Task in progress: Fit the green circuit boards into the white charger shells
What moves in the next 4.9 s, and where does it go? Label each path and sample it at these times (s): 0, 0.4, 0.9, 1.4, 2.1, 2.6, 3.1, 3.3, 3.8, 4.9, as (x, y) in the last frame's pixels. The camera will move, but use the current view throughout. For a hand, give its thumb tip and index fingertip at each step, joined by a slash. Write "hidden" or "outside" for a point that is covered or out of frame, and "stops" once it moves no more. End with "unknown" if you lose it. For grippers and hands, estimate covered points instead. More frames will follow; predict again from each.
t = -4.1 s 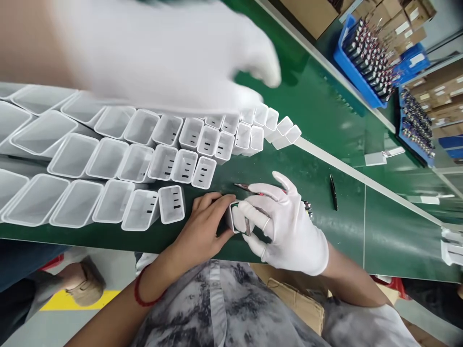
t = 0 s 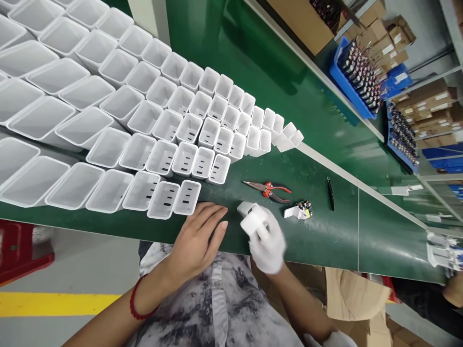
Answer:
white charger shell: (252, 222) (314, 196) (342, 150) (332, 119) (378, 137) stops
white charger shell: (293, 142) (293, 142) (293, 142) (293, 142) (293, 144) (288, 178) (236, 225) (241, 216) (246, 217) (249, 214)
green circuit board with plug cap: hidden hidden (237, 40) (237, 40) (237, 40) (237, 40) (237, 40) (237, 49) (362, 94) (263, 206)
left hand: (222, 223)/(230, 212) (234, 224)/(240, 215) (243, 212)/(247, 206) (241, 207)/(247, 206) (244, 214)/(247, 210) (251, 222)/(255, 189) (228, 237)/(241, 208) (233, 217)/(244, 199) (244, 225)/(247, 199) (242, 217)/(251, 197)
right hand: (251, 231)/(246, 213) (328, 192)/(316, 177) (336, 153)/(339, 146) (319, 126)/(327, 119) (289, 157)/(307, 132) (280, 183)/(282, 150) (244, 72)/(249, 61) (227, 54)/(227, 49) (344, 106)/(347, 78) (256, 225)/(289, 181)

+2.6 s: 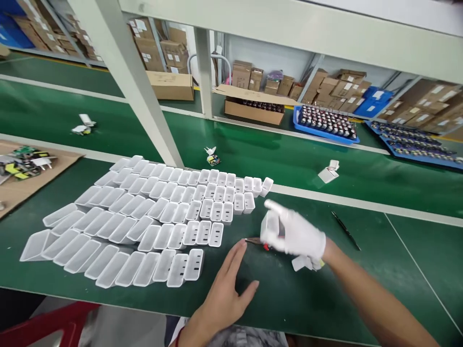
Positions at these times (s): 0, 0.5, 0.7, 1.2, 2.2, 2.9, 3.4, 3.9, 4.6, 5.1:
white charger shell: (270, 227) (245, 286) (247, 274) (246, 274) (250, 271) (251, 273) (248, 273) (250, 272) (253, 271) (254, 269)
green circuit board with plug cap: (213, 158) (213, 158) (214, 159) (256, 184) (243, 259) (245, 260) (244, 263) stops
left hand: (251, 279)/(245, 244) (241, 303)/(247, 266) (241, 277)/(247, 255) (248, 283)/(244, 255) (245, 275)/(248, 252) (244, 276)/(248, 252) (246, 275)/(249, 252) stops
right hand: (267, 234)/(261, 205) (224, 163)/(227, 156) (213, 157)/(214, 154) (268, 180)/(274, 157) (254, 280)/(263, 232) (254, 287)/(262, 240) (250, 289)/(247, 261) (251, 292)/(245, 266) (255, 265)/(251, 246) (253, 273)/(254, 248)

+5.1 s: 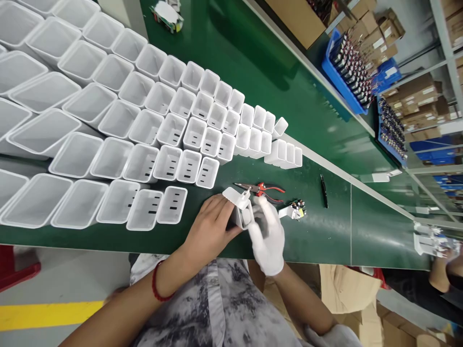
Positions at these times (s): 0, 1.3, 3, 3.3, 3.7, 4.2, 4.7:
white charger shell: (244, 215) (296, 206) (375, 163) stops
white charger shell: (172, 205) (172, 205) (172, 205) (172, 205) (177, 208) (238, 241) (270, 233)
green circuit board with plug cap: (168, 16) (168, 16) (298, 34) hidden (358, 178) (319, 249) (311, 199)
left hand: (238, 220)/(241, 201) (223, 231)/(226, 220) (234, 215)/(239, 211) (229, 236)/(238, 223) (186, 232)/(189, 228) (230, 258)/(232, 220) (268, 256)/(261, 216)
right hand: (245, 220)/(253, 197) (306, 197)/(291, 184) (278, 96)/(278, 80) (310, 113)/(316, 88) unknown

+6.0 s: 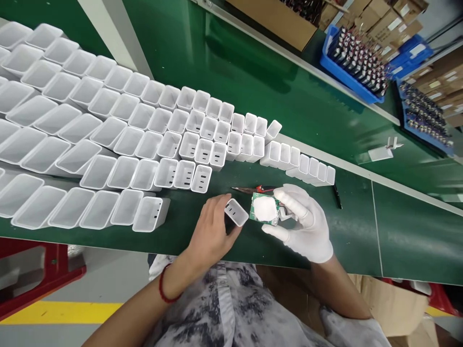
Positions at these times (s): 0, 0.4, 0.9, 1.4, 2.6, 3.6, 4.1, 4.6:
green circuit board with plug cap: (265, 208) (240, 214) (233, 215) (232, 215) (232, 214) (229, 214) (234, 214) (233, 216)
left hand: (239, 220)/(231, 194) (227, 223)/(229, 198) (226, 223)/(230, 199) (225, 223)/(230, 199) (224, 223)/(229, 200) (225, 223)/(229, 200) (228, 224)/(231, 203) (229, 225)/(232, 203)
right hand: (264, 225)/(277, 193) (241, 227)/(246, 209) (236, 224)/(240, 212) (238, 221)/(242, 215) (234, 219)/(241, 215) (231, 219)/(231, 204) (234, 220)/(232, 206) (234, 215)/(231, 201)

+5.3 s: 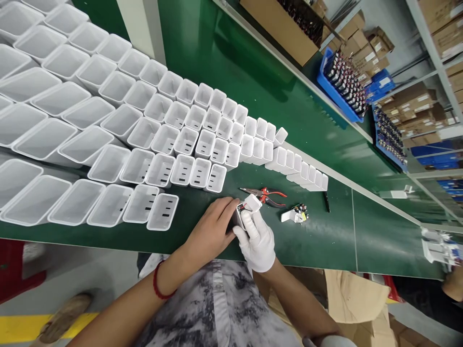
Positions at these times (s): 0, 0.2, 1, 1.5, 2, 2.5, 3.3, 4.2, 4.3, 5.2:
white charger shell: (242, 216) (244, 214) (315, 187) (343, 145) (321, 130) (348, 147) stops
white charger shell: (216, 178) (216, 178) (216, 178) (216, 178) (216, 178) (216, 178) (237, 224) stops
green circuit board with plug cap: (300, 213) (300, 213) (300, 213) (300, 213) (300, 213) (299, 216) (291, 222) (245, 217) stops
left hand: (231, 224)/(242, 201) (234, 229)/(242, 201) (224, 227)/(227, 205) (235, 221)/(238, 205) (236, 216)/(242, 204) (242, 217)/(252, 210) (240, 238)/(244, 228) (233, 227)/(238, 200) stops
right hand: (239, 227)/(240, 210) (241, 224)/(238, 211) (326, 188)/(315, 174) (348, 146)/(345, 139) (319, 132)/(320, 128) (303, 223)/(290, 206) (309, 233)/(292, 186) (246, 234)/(265, 183) (246, 234)/(263, 184) (246, 229)/(260, 187)

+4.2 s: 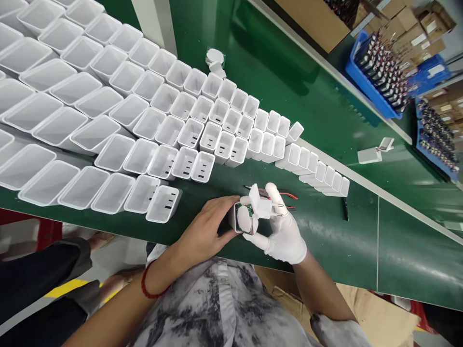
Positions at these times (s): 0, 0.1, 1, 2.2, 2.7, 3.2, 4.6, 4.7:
white charger shell: (239, 218) (240, 218) (238, 220) (241, 221) (243, 221) (243, 222) (337, 213) (344, 208)
left hand: (235, 226)/(241, 198) (235, 225)/(241, 198) (234, 224)/(241, 199) (241, 228)/(241, 208) (241, 226)/(242, 209) (240, 226)/(242, 208) (224, 228)/(233, 210) (225, 226)/(235, 210)
right hand: (246, 236)/(270, 182) (246, 236)/(268, 184) (247, 230)/(264, 186) (242, 221)/(244, 200) (242, 216)/(241, 197) (248, 220)/(248, 196) (364, 210)/(353, 188) (371, 205)/(360, 182)

